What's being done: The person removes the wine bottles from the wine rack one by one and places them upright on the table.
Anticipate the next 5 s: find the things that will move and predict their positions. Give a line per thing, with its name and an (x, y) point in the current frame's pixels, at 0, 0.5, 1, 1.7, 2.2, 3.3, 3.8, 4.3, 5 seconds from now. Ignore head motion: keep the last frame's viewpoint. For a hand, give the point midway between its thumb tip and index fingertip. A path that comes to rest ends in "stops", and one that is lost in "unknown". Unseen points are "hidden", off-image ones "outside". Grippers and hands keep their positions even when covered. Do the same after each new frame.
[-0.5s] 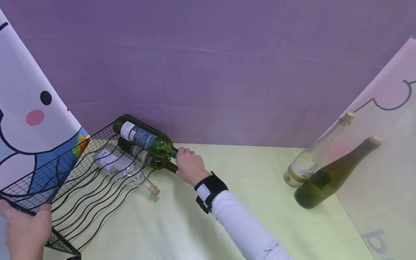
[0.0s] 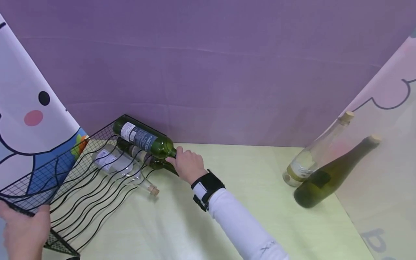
green wine bottle with blue and white label: (146, 139) (149, 141) (152, 142) (155, 143) (159, 144) (166, 146) (166, 141) (172, 136) (190, 132)
right hand: (174, 157) (180, 158) (182, 159) (185, 161) (189, 162) (197, 163) (197, 161) (203, 157) (217, 154)

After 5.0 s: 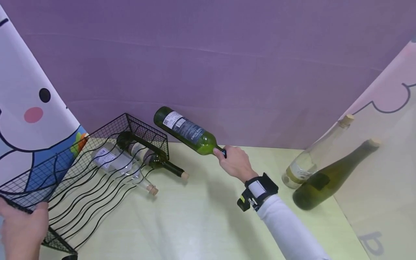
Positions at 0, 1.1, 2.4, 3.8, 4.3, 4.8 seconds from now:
green wine bottle with blue and white label: (190, 131) (210, 133) (217, 149) (222, 153) (225, 152) (229, 151)
right hand: (217, 155) (233, 156) (239, 165) (242, 169) (241, 166) (248, 168)

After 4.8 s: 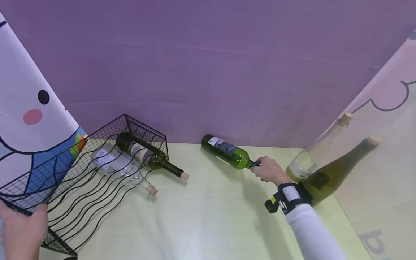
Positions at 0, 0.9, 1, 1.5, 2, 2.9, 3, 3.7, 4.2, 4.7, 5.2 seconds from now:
green wine bottle with blue and white label: (228, 151) (231, 146) (231, 146) (238, 149) (232, 149) (226, 148) (225, 147) (224, 146) (227, 147) (229, 148) (233, 151)
right hand: (248, 168) (256, 146) (257, 144) (268, 137) (253, 135) (229, 140) (228, 140) (228, 135) (231, 129) (234, 127) (237, 123)

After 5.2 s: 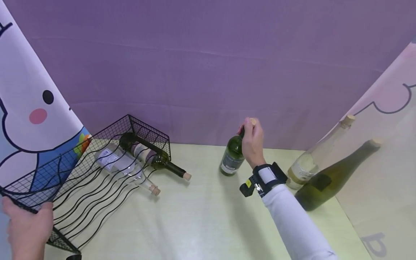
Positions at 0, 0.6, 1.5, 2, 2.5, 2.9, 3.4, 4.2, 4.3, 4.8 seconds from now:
green wine bottle with blue and white label: (235, 152) (242, 156) (244, 155) (243, 156) (245, 159) (249, 162) (255, 166) (268, 173) (270, 174) (284, 181)
right hand: (240, 124) (246, 123) (242, 126) (241, 127) (243, 130) (248, 133) (255, 137) (268, 143) (271, 144) (286, 150)

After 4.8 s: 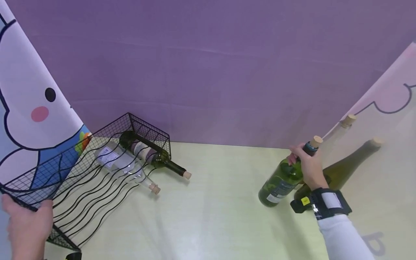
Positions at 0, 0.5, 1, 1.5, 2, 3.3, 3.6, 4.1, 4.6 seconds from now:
green wine bottle with blue and white label: (285, 180) (294, 184) (303, 189) (309, 191) (314, 192) stops
right hand: (287, 149) (295, 154) (306, 160) (312, 163) (317, 166) (314, 166) (316, 161) (322, 143) (323, 128)

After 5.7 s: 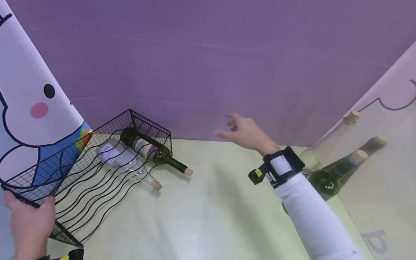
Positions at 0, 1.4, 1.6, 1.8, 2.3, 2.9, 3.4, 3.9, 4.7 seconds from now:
right hand: (217, 124) (152, 176) (149, 185) (148, 191) (150, 192) (150, 192) (157, 190) (156, 182) (160, 183)

